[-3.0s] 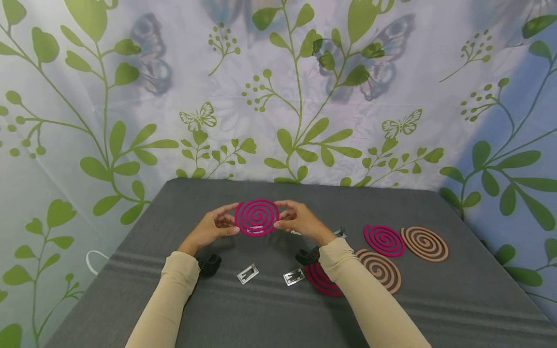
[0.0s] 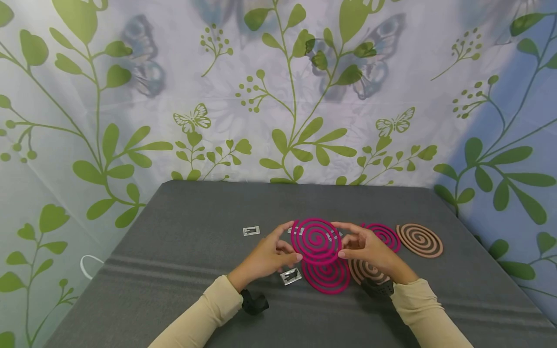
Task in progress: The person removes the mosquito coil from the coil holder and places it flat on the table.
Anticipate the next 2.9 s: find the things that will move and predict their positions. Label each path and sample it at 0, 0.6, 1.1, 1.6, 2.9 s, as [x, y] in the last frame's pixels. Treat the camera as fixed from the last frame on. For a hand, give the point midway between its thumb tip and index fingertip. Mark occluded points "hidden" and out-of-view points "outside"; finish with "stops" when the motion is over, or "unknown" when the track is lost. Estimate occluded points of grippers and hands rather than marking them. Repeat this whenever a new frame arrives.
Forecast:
pink spiral mosquito coil: [316, 241] [336, 246] [353, 249] [368, 253] [394, 261]
left hand: [303, 240] [323, 244] [340, 248] [354, 250] [381, 258]
right hand: [339, 240] [357, 243] [375, 247] [390, 251] [419, 263]

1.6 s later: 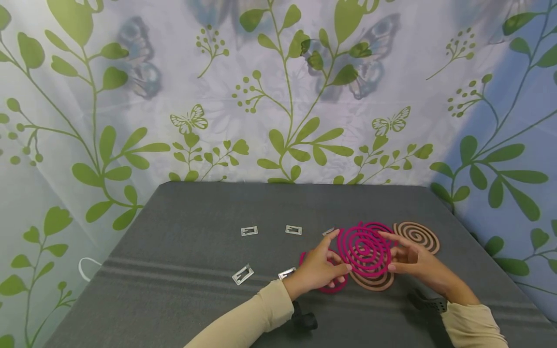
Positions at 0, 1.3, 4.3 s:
pink spiral mosquito coil: [365, 251] [390, 259] [424, 275]
left hand: [351, 249] [378, 256] [413, 275]
right hand: [387, 249] [415, 261] unknown

